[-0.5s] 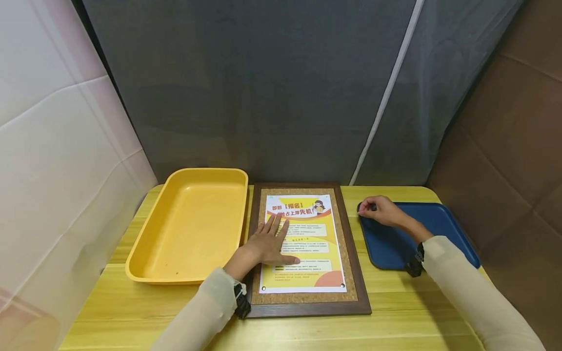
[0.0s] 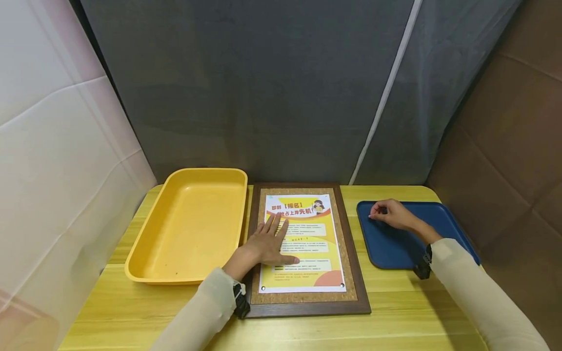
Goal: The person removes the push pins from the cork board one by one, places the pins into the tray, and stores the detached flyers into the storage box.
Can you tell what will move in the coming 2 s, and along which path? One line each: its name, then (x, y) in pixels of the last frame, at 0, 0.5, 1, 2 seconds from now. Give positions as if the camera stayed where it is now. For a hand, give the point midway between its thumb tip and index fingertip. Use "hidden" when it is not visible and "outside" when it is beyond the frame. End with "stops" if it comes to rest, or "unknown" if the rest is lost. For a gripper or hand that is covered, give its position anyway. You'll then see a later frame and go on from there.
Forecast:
right hand: (357, 216) (362, 220) (363, 221) (342, 208)

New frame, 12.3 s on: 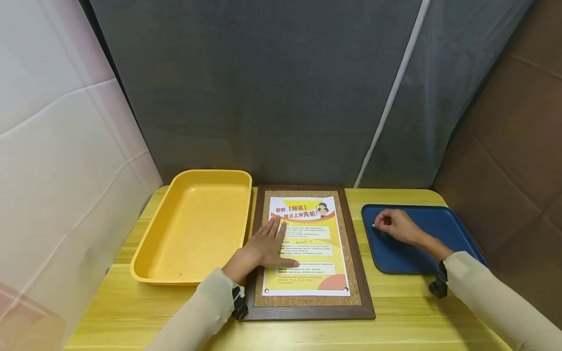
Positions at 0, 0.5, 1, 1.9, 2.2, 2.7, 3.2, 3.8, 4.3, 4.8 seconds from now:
right hand: (362, 225) (367, 227) (368, 228) (359, 231) (353, 236) (343, 251) (338, 270) (334, 284) stops

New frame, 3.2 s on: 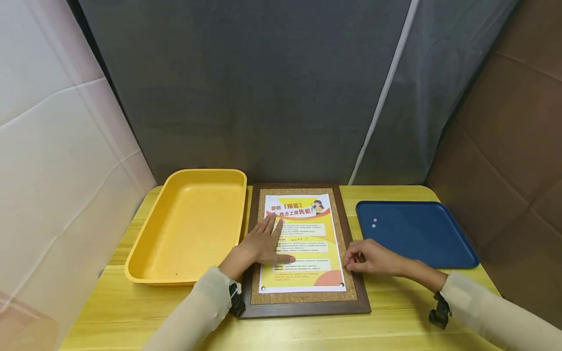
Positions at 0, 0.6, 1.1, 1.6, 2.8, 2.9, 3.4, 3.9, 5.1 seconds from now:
right hand: (334, 267) (330, 281) stops

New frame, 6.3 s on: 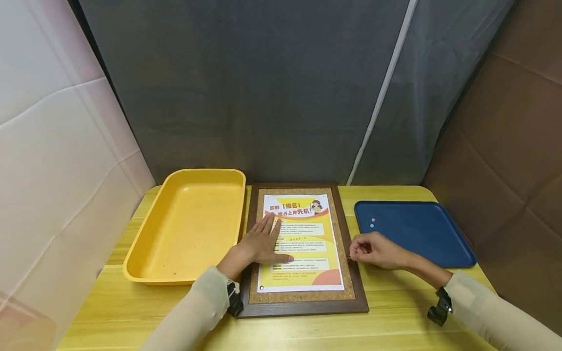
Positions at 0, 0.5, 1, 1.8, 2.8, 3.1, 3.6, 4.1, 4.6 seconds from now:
dark push pin: (351, 257) (358, 250) (367, 241) (378, 230) (380, 228) (380, 229) (379, 226) hidden hidden
right hand: (339, 256) (346, 248) (356, 241) (369, 229) (367, 227) (367, 227) (366, 224) (352, 225) unknown

